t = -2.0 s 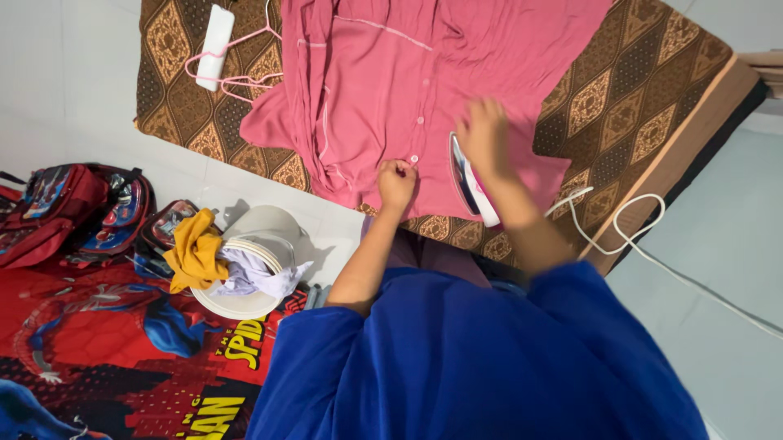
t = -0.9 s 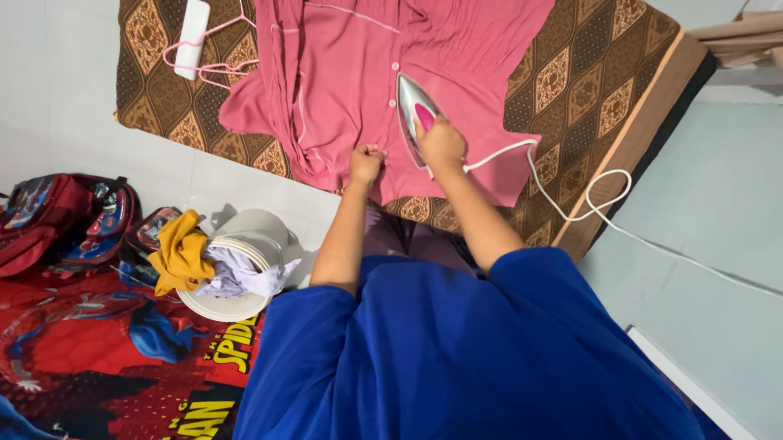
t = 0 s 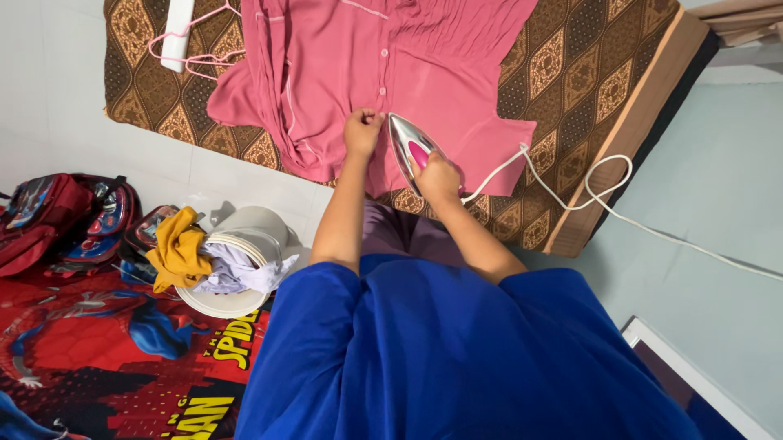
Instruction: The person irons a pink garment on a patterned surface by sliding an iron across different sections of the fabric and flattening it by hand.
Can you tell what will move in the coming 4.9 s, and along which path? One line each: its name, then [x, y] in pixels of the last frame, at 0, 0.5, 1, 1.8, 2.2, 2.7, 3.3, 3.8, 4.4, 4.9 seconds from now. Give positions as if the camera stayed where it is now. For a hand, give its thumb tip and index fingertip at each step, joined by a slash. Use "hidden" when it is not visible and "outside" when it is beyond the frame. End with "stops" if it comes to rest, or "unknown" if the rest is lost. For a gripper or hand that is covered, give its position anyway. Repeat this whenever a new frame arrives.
white and pink iron: [417, 156] [418, 155] [414, 140] [385, 121] [395, 161] [383, 161] [446, 164] [479, 138] [479, 68] [443, 94]
left hand: [381, 115]/[375, 116] [374, 111]/[373, 109] [373, 116]/[366, 106] [370, 144]/[353, 135] [357, 151]/[345, 141] [355, 163]/[342, 156] [393, 183]/[396, 173] [401, 186]/[406, 177] [384, 181]/[395, 171] [378, 60]/[372, 57]
right hand: [411, 157]/[431, 160] [411, 157]/[430, 158] [404, 143]/[426, 145] [375, 122]/[396, 123] [387, 162]/[408, 163] [374, 161]/[391, 158] [440, 163]/[458, 164] [477, 135]/[490, 147] [480, 61]/[498, 74] [439, 95]/[450, 112]

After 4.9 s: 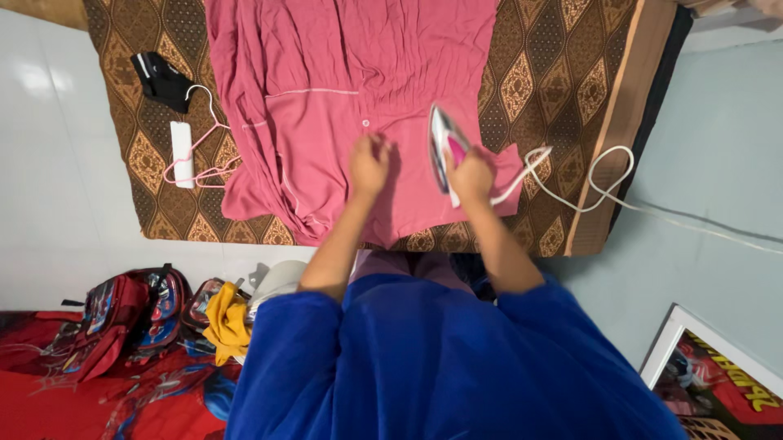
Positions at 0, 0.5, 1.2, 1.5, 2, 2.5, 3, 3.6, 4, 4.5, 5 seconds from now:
white and pink iron: [451, 150] [439, 146] [416, 106] [426, 140] [424, 141] [422, 140] [421, 141] [411, 152] [407, 149] [393, 147] [394, 152]
left hand: [385, 142]/[378, 141] [362, 84]/[354, 84] [375, 139]/[365, 141] [376, 144]/[365, 147] [378, 143]/[369, 147] [373, 134]/[367, 141] [371, 138]/[368, 138] [366, 141]/[355, 131] [363, 142]/[355, 132] [378, 165]/[357, 152] [371, 181]/[362, 173]
right hand: [449, 152]/[463, 162] [431, 154]/[453, 148] [409, 106]/[433, 106] [419, 141]/[442, 139] [418, 143]/[439, 144] [417, 143]/[438, 146] [415, 144]/[435, 147] [404, 157]/[424, 152] [397, 156]/[420, 151] [381, 156]/[404, 145] [383, 155]/[405, 150]

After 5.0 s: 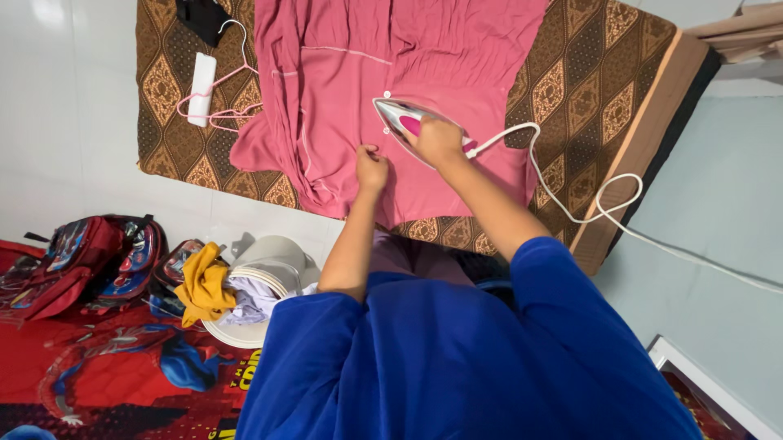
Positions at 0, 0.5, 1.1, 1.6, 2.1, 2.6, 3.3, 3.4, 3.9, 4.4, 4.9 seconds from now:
white and pink iron: [414, 127] [448, 142] [443, 123] [444, 121] [444, 121] [444, 119] [444, 119] [444, 119] [432, 88] [422, 72] [429, 95]
left hand: [381, 155]/[374, 146] [380, 149]/[370, 142] [397, 69]/[391, 65] [400, 67]/[396, 68] [401, 60]/[398, 62] [397, 59]/[392, 53] [402, 83]/[381, 61] [398, 86]/[381, 64] [393, 94]/[379, 73] [393, 119]/[397, 125] [393, 132]/[396, 143]
right hand: [402, 127]/[424, 128] [442, 142]/[464, 145] [435, 124]/[458, 129] [435, 122]/[456, 126] [435, 123]/[456, 125] [435, 122]/[456, 126] [436, 120]/[456, 126] [435, 119]/[456, 126] [420, 86]/[439, 94] [407, 71]/[429, 70] [417, 94]/[438, 93]

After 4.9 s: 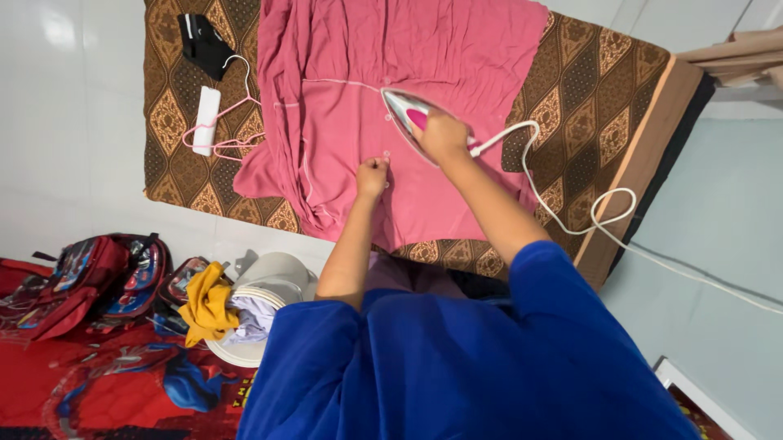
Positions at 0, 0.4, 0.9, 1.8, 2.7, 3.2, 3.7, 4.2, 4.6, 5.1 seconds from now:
white and pink iron: [421, 122] [432, 173] [406, 150] [469, 170] [548, 143] [538, 214] [528, 212] [616, 184] [609, 203] [589, 183]
left hand: [387, 157]/[389, 167] [389, 160]/[388, 168] [385, 183]/[383, 189] [425, 237]/[434, 221] [422, 232]/[428, 221] [425, 248]/[432, 229] [429, 265]/[431, 242] [420, 271]/[415, 254] [424, 271]/[417, 252] [426, 266]/[417, 252]
right hand: [409, 121]/[430, 121] [422, 175]/[444, 174] [396, 148]/[416, 149] [471, 169]/[484, 180] [550, 139]/[572, 141] [549, 213]/[558, 228] [539, 212]/[541, 231] [623, 210]/[639, 207] [611, 217]/[638, 217] [582, 228]/[602, 231]

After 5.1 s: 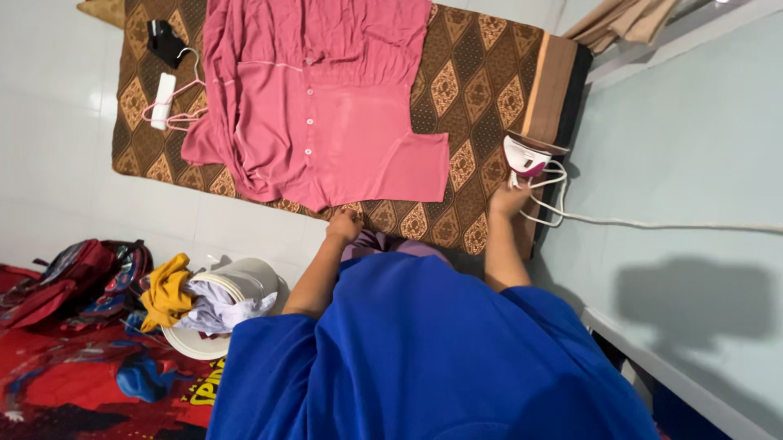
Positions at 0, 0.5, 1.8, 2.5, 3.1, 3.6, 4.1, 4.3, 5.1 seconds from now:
pink buttoned dress: [308, 83] [308, 83] [184, 56] [263, 81] [254, 85] [284, 73] [287, 112] [287, 109] [317, 135]
left hand: [363, 222]/[355, 210] [357, 217]/[348, 207] outside outside outside outside unknown
right hand: [506, 172]/[526, 173] [431, 176]/[436, 176] [327, 41]/[319, 32] [380, 157]/[384, 148] [384, 101]/[389, 101] [583, 63]/[586, 58] [673, 71]/[673, 75] [596, 38]/[602, 53] [466, 190]/[464, 182]

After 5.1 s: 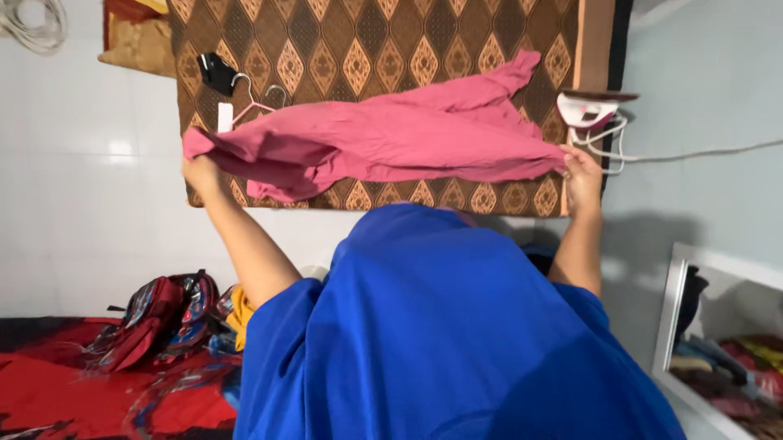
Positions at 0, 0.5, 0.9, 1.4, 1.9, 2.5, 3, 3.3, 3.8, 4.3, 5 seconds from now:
white and pink iron: [590, 109] [590, 109] [590, 109] [590, 109] [590, 109] [590, 109] [590, 109] [590, 109] [590, 109] [608, 98] [619, 55]
pink buttoned dress: [385, 138] [401, 150] [396, 146] [392, 116] outside [399, 82] [411, 102] [419, 108] [427, 108] [400, 85] [400, 85]
left hand: [203, 146]/[198, 134] [238, 167]/[245, 163] [213, 182]/[230, 183] outside outside [192, 159]/[201, 155] [270, 196]/[271, 203] [297, 212]/[290, 222] [331, 192]/[325, 188] [402, 146]/[400, 140] [431, 128]/[429, 124]
right hand: [566, 151]/[562, 143] [541, 188]/[544, 174] [564, 190]/[568, 183] [665, 36]/[665, 29] [693, 68]/[688, 68] [584, 182]/[580, 183] [595, 188]/[596, 186] [576, 200]/[577, 199] [567, 178]/[571, 175] [588, 117]/[608, 111] [598, 78]/[613, 76]

